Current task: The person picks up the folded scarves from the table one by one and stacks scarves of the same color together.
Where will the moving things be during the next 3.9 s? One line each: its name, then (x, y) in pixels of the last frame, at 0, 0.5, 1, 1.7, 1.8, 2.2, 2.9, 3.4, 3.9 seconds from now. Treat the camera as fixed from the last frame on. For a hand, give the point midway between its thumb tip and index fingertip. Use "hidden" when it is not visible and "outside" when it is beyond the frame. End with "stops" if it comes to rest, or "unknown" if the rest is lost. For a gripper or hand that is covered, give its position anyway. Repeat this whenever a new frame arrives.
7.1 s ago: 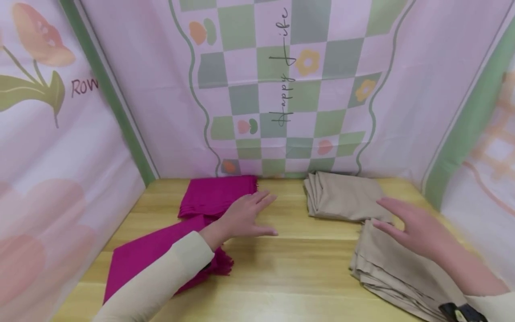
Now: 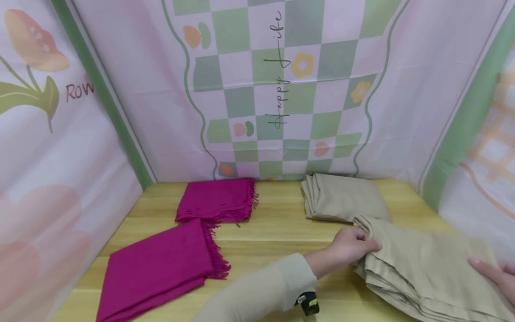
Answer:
folded beige scarf: (430, 271) (422, 264) (413, 260) (398, 256) (394, 255) (381, 257) (372, 261) (370, 263) (368, 264)
left hand: (380, 247) (374, 244) (366, 242) (351, 244) (349, 245) (341, 248) (334, 255) (332, 256) (329, 257)

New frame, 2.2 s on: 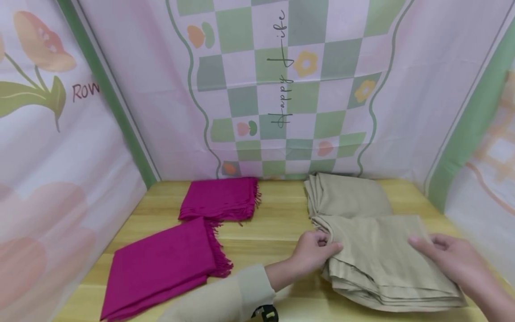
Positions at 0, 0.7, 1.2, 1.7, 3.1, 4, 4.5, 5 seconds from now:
folded beige scarf: (384, 258) (375, 262) (373, 264) (371, 265) (365, 267) stops
left hand: (343, 248) (337, 255) (334, 256) (331, 257) (327, 266) (327, 263) (324, 262) (317, 250)
right hand: (432, 237) (419, 242) (416, 245) (415, 246) (414, 255) (416, 257) unknown

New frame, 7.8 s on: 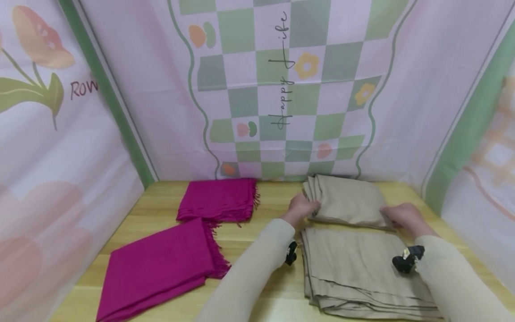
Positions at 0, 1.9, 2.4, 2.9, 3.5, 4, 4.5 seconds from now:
left hand: (325, 202) (328, 199) (332, 203) (329, 203) (331, 199) (334, 197) (333, 194)
right hand: (396, 215) (390, 212) (389, 212) (388, 211) (389, 207) (393, 201) (394, 196)

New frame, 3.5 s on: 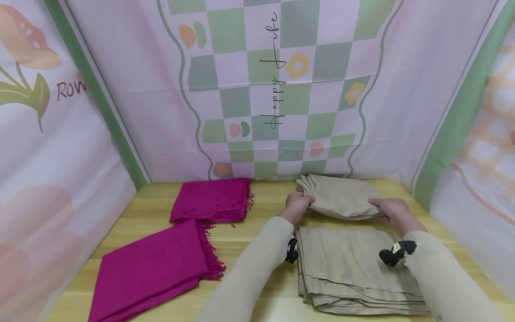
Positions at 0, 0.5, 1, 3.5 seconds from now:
folded beige scarf: (340, 196) (343, 196) (344, 195) (371, 209)
left hand: (324, 198) (326, 195) (326, 192) (340, 211)
right hand: (381, 204) (384, 198) (385, 194) (426, 201)

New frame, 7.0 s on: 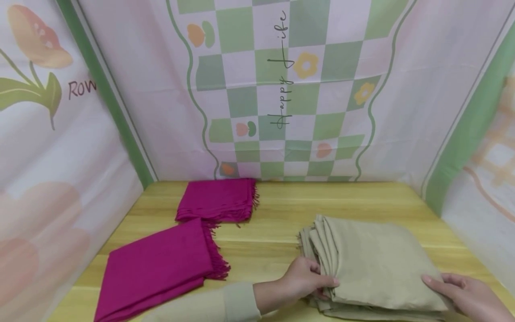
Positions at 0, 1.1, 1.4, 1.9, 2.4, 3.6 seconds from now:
left hand: (341, 285) (332, 271) (320, 261) (291, 249) (245, 243) unknown

